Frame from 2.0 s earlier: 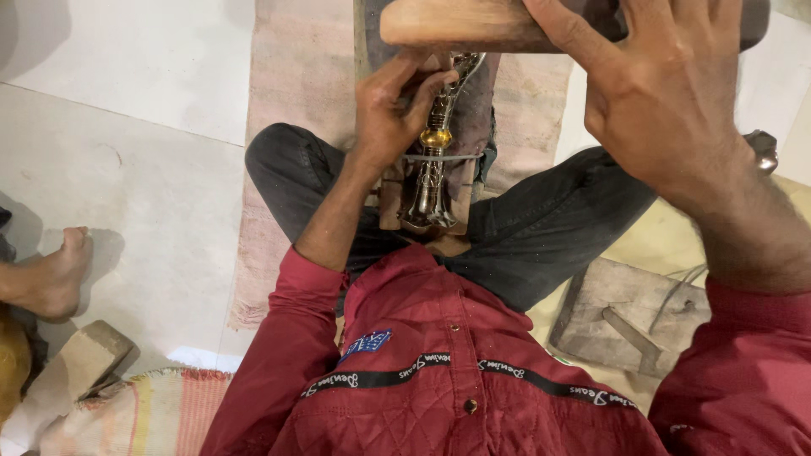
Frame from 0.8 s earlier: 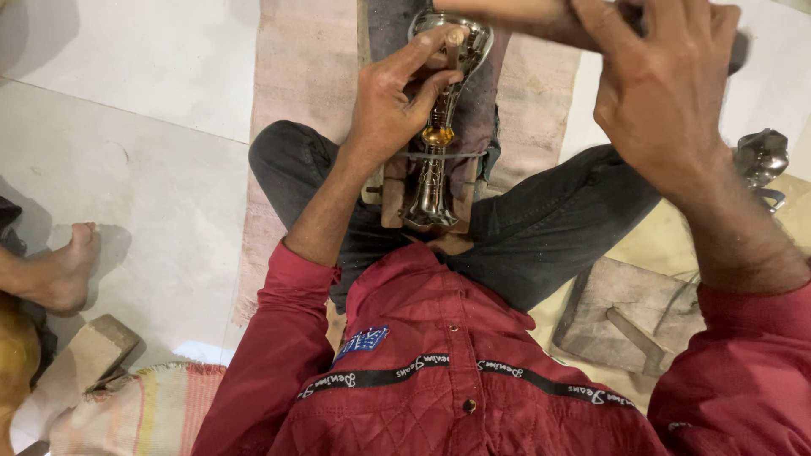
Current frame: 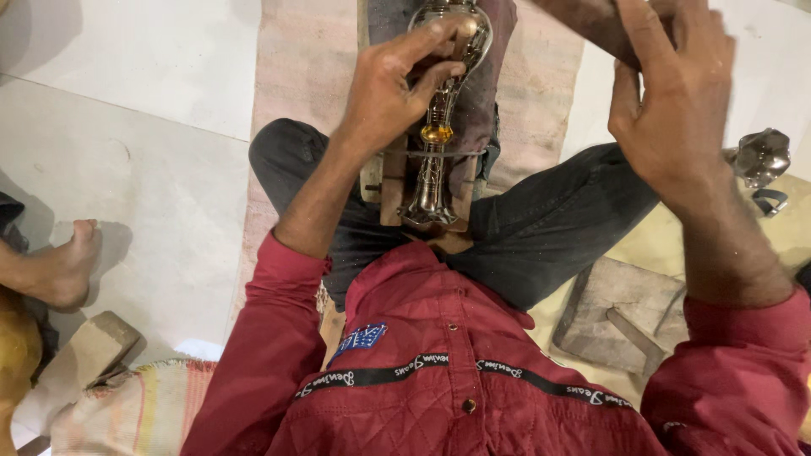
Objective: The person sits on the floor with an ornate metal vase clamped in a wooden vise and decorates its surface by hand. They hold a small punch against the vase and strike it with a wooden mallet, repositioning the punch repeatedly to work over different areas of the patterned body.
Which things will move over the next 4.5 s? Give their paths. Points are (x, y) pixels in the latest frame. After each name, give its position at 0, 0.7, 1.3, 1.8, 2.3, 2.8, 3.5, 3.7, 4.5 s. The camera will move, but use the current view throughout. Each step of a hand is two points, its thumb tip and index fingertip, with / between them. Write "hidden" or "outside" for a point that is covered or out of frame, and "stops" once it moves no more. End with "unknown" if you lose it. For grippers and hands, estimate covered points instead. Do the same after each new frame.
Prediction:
flat wooden mallet: (596, 19) (570, 52) (620, 57) (619, 74) (624, 89) (547, 92) (624, 49) (645, 50) (600, 54)
small metal punch: (461, 41) (485, 46) (492, 56) (502, 60) (499, 69) (485, 48) (490, 50) stops
left hand: (455, 70)/(460, 23) (470, 74)/(498, 16) (470, 83)/(504, 36) (471, 82)/(518, 38) (474, 87)/(516, 45) (471, 76)/(497, 22) (468, 77)/(498, 30) (471, 75)/(500, 26) (473, 69)/(502, 12)
right hand: (637, 70)/(618, 8) (582, 110)/(596, 42) (592, 107)/(638, 49) (627, 127)/(650, 66) (624, 138)/(655, 80) (570, 143)/(574, 84) (592, 94)/(633, 32) (609, 97)/(659, 28) (608, 100)/(632, 41)

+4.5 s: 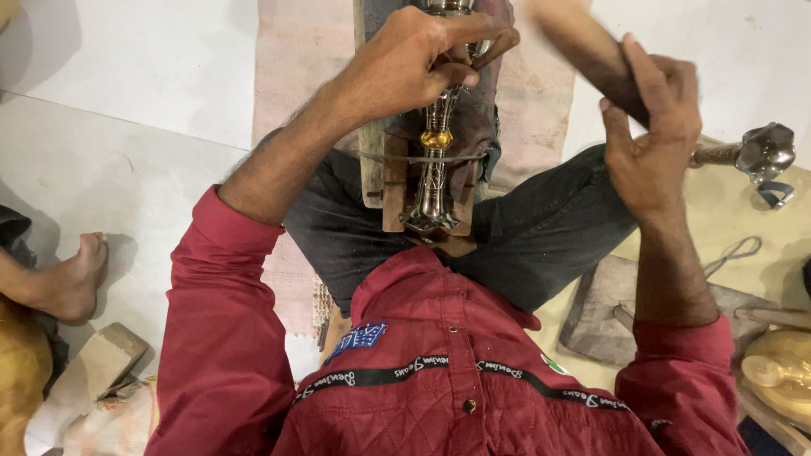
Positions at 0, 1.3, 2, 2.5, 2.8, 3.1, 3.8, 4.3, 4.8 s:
flat wooden mallet: (598, 58) (584, 67) (592, 53) (613, 21) (621, 27) (630, 28) (618, 47) (580, 61) (591, 52)
small metal punch: (493, 52) (494, 58) (456, 60) (456, 58) (456, 61) (459, 57) (462, 57) (420, 38) (472, 44)
left hand: (472, 74)/(500, 18) (471, 83)/(503, 38) (453, 85)/(453, 42) (456, 83)/(454, 41) (453, 82)/(456, 41) (454, 84)/(459, 37) (455, 79)/(464, 30) (435, 59)/(418, 16) (467, 67)/(477, 23)
right hand: (607, 103)/(629, 46) (605, 116)/(613, 65) (621, 72)/(595, 39) (668, 62)/(622, 15) (674, 65)/(628, 16) (656, 69)/(638, 10) (663, 82)/(626, 32) (607, 93)/(592, 50) (623, 88)/(605, 42)

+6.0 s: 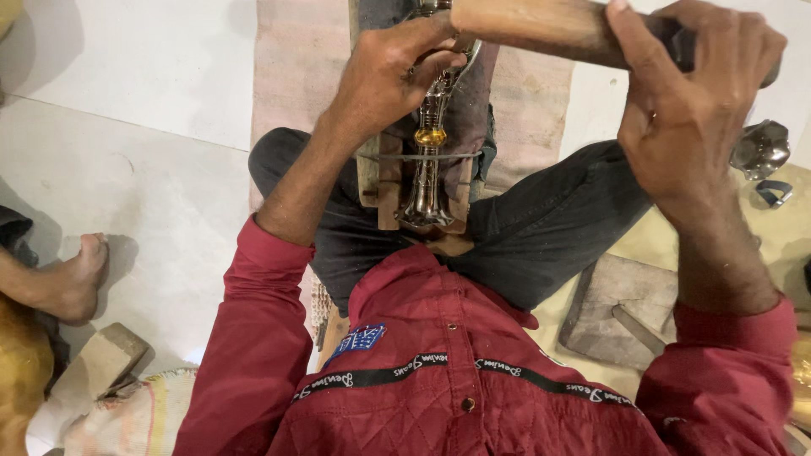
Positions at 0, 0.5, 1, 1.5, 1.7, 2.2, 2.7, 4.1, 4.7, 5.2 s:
flat wooden mallet: (608, 35) (620, 39) (621, 38) (573, 40) (551, 50) (543, 71) (629, 69) (592, 82) (577, 83) (563, 87)
small metal punch: (461, 43) (468, 36) (470, 35) (432, 10) (439, 11) (511, 29) (515, 29) stops
left hand: (454, 60)/(461, 21) (458, 63)/(467, 19) (459, 64)/(471, 23) (440, 28)/outside (439, 37)/outside (489, 43)/(530, 6) (483, 43)/(521, 10) (486, 49)/(512, 23) (478, 41)/(519, 21) (470, 38)/(515, 21)
right hand: (647, 67)/(622, 19) (629, 79)/(631, 23) (635, 89)/(638, 32) (610, 96)/(608, 35) (591, 98)/(585, 43) (562, 117)/(560, 55) (586, 114)/(646, 66) (577, 138)/(613, 90) (576, 136)/(606, 84) (558, 147)/(585, 94)

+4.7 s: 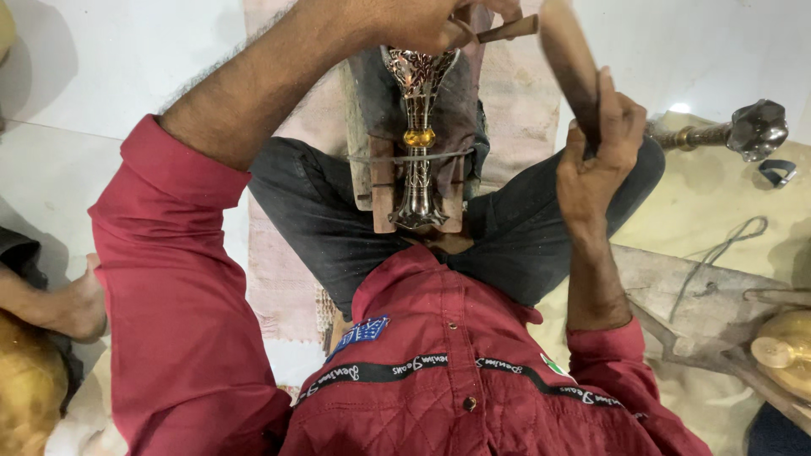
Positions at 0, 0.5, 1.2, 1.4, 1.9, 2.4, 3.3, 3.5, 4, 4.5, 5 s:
flat wooden mallet: (574, 73) (560, 79) (506, 107) (514, 110) (554, 106) (585, 111) (584, 118) (585, 119) (537, 118) (476, 126) (511, 104)
small metal punch: (506, 30) (508, 26) (507, 37) (511, 39) (514, 45) (505, 49) (500, 57) (498, 56) (497, 58) (497, 34) (480, 55)
left hand: (471, 36)/(512, 14) (463, 33)/(508, 13) (480, 50)/(518, 19) (480, 53)/(518, 22) (493, 60)/(533, 26) (472, 58)/(516, 30) (472, 68)/(510, 39) (471, 69)/(508, 43) (473, 72)/(509, 49) (467, 57)/(502, 14) (454, 61)/(492, 41)
right hand: (575, 128)/(604, 73) (557, 140)/(583, 84) (503, 150)/(524, 98) (514, 153)/(530, 103) (532, 153)/(568, 109) (535, 149)/(592, 117) (527, 153)/(588, 122) (529, 154)/(586, 121) (508, 167)/(545, 129) (480, 179)/(494, 130) (511, 146)/(531, 98)

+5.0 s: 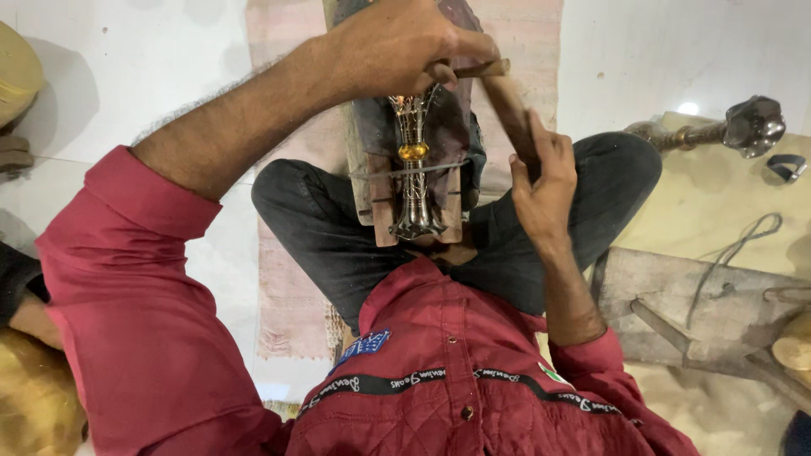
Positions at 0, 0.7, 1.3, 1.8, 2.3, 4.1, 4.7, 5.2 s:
flat wooden mallet: (513, 117) (593, 109) (605, 115) (546, 122) (575, 130) (494, 16) (451, 6) (542, 12)
small metal punch: (479, 70) (490, 71) (491, 76) (491, 76) (490, 76) hidden outside outside
ornate metal vase with gold band: (411, 124) (411, 124) (411, 124) (411, 124) (411, 124) (411, 124) (401, 109) (403, 109)
right hand: (516, 159)/(533, 110) (542, 159)/(577, 119) (544, 166)/(603, 132) (541, 168)/(568, 119) (548, 164)/(589, 124) (468, 51)/(480, 12) (409, 49)/(436, 7) (537, 95)/(560, 27)

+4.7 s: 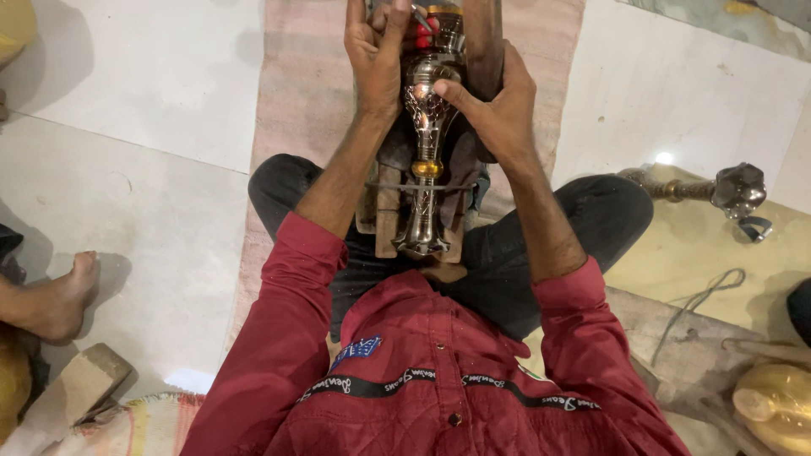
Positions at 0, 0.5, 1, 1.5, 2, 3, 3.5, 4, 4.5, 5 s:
flat wooden mallet: (483, 57) (557, 77) (524, 125) (581, 129) (640, 114) (552, 77) (627, 50) (600, 53) (608, 51) (635, 59)
small metal punch: (417, 16) (460, 48) (514, 83) (513, 91) (513, 71) (466, 50) (469, 47) (469, 50) (478, 47) (484, 47)
left hand: (406, 1)/outside (456, 77)/(469, 30) (482, 85)/(524, 70) (477, 92)/(520, 70) (475, 77)/(517, 50) (458, 75)/(464, 24) (457, 75)/(467, 29) (461, 74)/(473, 23) (460, 72)/(479, 23) (462, 70)/(481, 35)
right hand: (441, 86)/(469, 54) (541, 144)/(570, 93) (516, 171)/(539, 124) (542, 174)/(582, 139) (568, 158)/(608, 114) (576, 125)/(581, 80) (642, 93)/(640, 51) (629, 93)/(636, 41) (626, 91)/(631, 39) (622, 100)/(634, 47)

